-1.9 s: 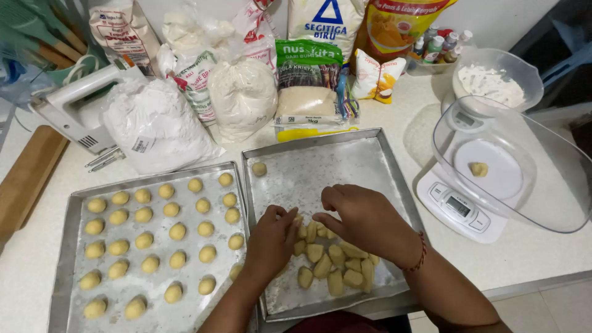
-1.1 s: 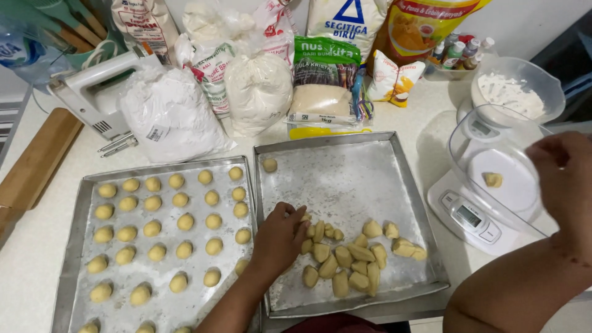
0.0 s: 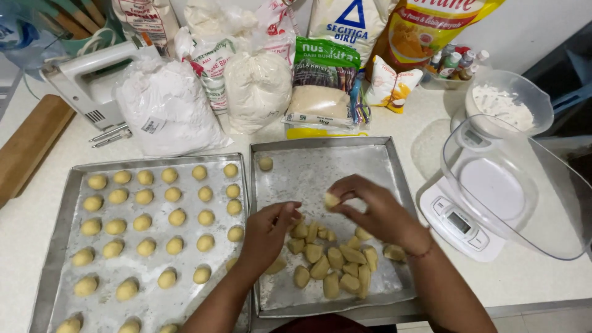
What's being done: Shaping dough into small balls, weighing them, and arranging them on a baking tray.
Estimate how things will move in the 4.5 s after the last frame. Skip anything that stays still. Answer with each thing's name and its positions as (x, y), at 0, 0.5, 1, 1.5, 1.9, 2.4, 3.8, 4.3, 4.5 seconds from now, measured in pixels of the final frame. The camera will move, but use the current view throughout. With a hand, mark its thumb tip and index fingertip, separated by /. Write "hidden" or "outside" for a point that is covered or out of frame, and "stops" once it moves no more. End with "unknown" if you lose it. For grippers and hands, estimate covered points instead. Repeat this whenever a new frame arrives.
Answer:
dough portion: (331, 199) (297, 216) (301, 221) (307, 214) (300, 210) (301, 226) (306, 217) (303, 216) (304, 223)
left hand: (290, 205)/(300, 204) (292, 203)/(306, 209) (300, 205)/(308, 218) (304, 210)/(316, 214) (292, 201)/(307, 211) (304, 215)/(305, 205) (302, 209)/(315, 207) (298, 204)/(312, 214) (302, 210)/(312, 221)
right hand: (337, 207)/(333, 195) (299, 220)/(297, 205) (291, 232)/(295, 202) (312, 201)/(305, 206) (304, 215)/(306, 211) (294, 234)/(291, 199) (308, 216)/(312, 214) (307, 215)/(302, 209) (305, 219)/(306, 222)

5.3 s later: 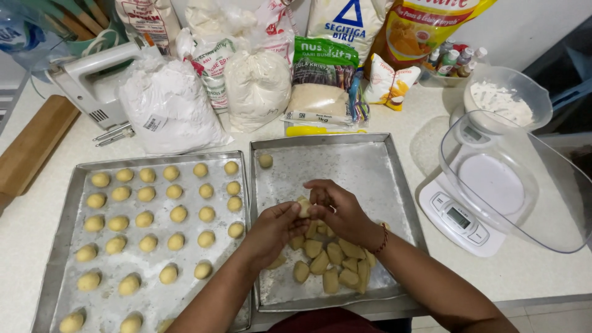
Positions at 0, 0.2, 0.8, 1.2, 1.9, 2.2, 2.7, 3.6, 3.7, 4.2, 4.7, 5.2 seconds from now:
dough portion: (304, 209) (304, 208) (306, 224) (310, 219) (303, 211) stops
left hand: (298, 204)/(309, 208) (295, 201)/(306, 206) (309, 215)/(315, 217) (310, 210)/(319, 220) (307, 218)/(305, 190) (294, 203)/(299, 187) (307, 210)/(307, 200) (303, 206)/(308, 198) (300, 205)/(302, 193) (308, 212)/(310, 202) (306, 207)/(306, 199) (308, 211)/(306, 199)
right hand: (309, 207)/(306, 186) (307, 208)/(308, 202) (303, 218)/(299, 215) (312, 199)/(315, 218) (308, 203)/(316, 214) (310, 199)/(314, 212) (305, 201)/(317, 213) (311, 201)/(315, 215) (319, 189)/(324, 208) (311, 196)/(319, 210) (307, 203)/(317, 212) (309, 198)/(319, 211)

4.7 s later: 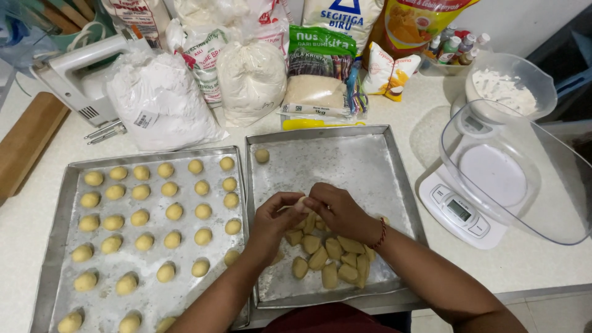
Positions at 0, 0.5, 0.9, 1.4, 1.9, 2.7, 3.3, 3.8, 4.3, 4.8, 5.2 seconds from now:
dough portion: (303, 201) (303, 204) (303, 199) (306, 200) (300, 198) (300, 206) (303, 214) (300, 214) (305, 197) stops
left hand: (304, 204)/(304, 195) (306, 207)/(304, 195) (301, 205)/(301, 191) (301, 204)/(302, 193) (300, 204)/(299, 190) (295, 201)/(296, 198) (304, 201)/(316, 200) (297, 200)/(311, 207) (302, 201)/(312, 210) (290, 199)/(307, 195) (297, 198)/(305, 196)
right hand: (306, 199)/(316, 208) (307, 194)/(318, 206) (313, 190)/(319, 207) (317, 188)/(327, 207) (314, 185)/(314, 198) (304, 202)/(300, 202) (306, 200)/(304, 204) (301, 201)/(303, 198) (315, 188)/(300, 193) (300, 206)/(312, 206) (310, 191)/(311, 201)

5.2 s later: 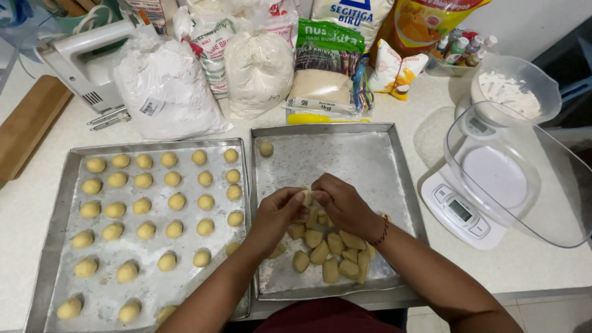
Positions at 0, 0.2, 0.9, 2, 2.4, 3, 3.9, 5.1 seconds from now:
dough portion: (307, 197) (308, 196) (307, 195) (304, 197) (306, 197) (307, 194) (309, 210) hidden
left hand: (301, 193)/(309, 192) (307, 196)/(310, 195) (313, 200)/(311, 188) (315, 202)/(310, 189) (306, 193)/(310, 188) (300, 188)/(311, 184) (279, 146)/(327, 155) (269, 160)/(311, 149)
right hand: (315, 187)/(315, 196) (311, 194)/(319, 198) (309, 190)/(314, 202) (309, 190)/(316, 202) (317, 185)/(311, 195) (304, 201)/(304, 184) (298, 178)/(286, 140) (260, 242)/(247, 185)

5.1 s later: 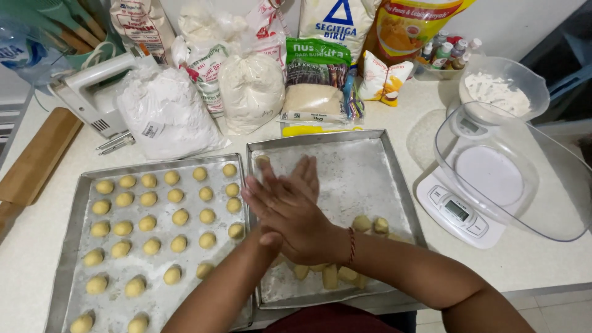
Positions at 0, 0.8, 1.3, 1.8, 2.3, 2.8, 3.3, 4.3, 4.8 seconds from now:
dough portion: hidden hidden (289, 189) (293, 158) stops
dough portion: hidden hidden hidden hidden hidden (293, 211) (296, 214) (299, 206) (314, 212)
left hand: (264, 170)/(304, 158) (236, 164)/(297, 154) (247, 161)/(305, 154) (285, 193)/(293, 190) (296, 209)/(300, 209) (282, 209)/(282, 194) (283, 212)/(283, 192) (301, 205)/(301, 203) (305, 220)/(306, 221)
right hand: (256, 247)/(241, 194) (271, 225)/(255, 189) (296, 175)/(283, 165) (291, 163)/(290, 149) (292, 165)/(285, 157) (302, 202)/(291, 196) (299, 218)/(297, 209) (301, 213)/(296, 203) (311, 216)/(306, 211)

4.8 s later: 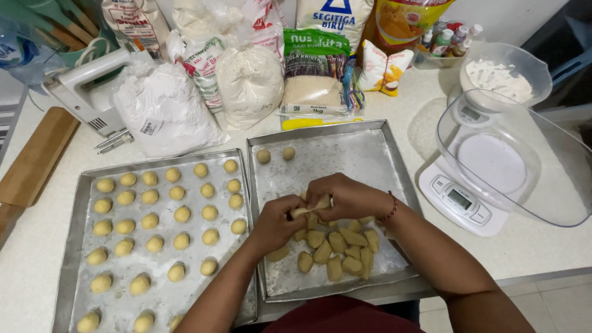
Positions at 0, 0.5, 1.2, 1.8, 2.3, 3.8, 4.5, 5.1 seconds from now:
dough portion: (316, 205) (448, 136) (487, 164) (487, 164) (487, 164) (317, 195) (329, 209) (478, 160)
left hand: (307, 214)/(308, 214) (305, 202)/(304, 199) (290, 194)/(295, 185) (295, 190)/(301, 185) (304, 198)/(305, 200) (302, 194)/(311, 209) (317, 214)/(313, 221) (278, 192)/(285, 201)
right hand: (313, 210)/(308, 204) (439, 146)/(434, 128) (345, 184)/(336, 167) (303, 196)/(298, 186) (298, 208)/(289, 188) (318, 201)/(302, 190) (321, 215)/(319, 212) (479, 145)/(493, 137)

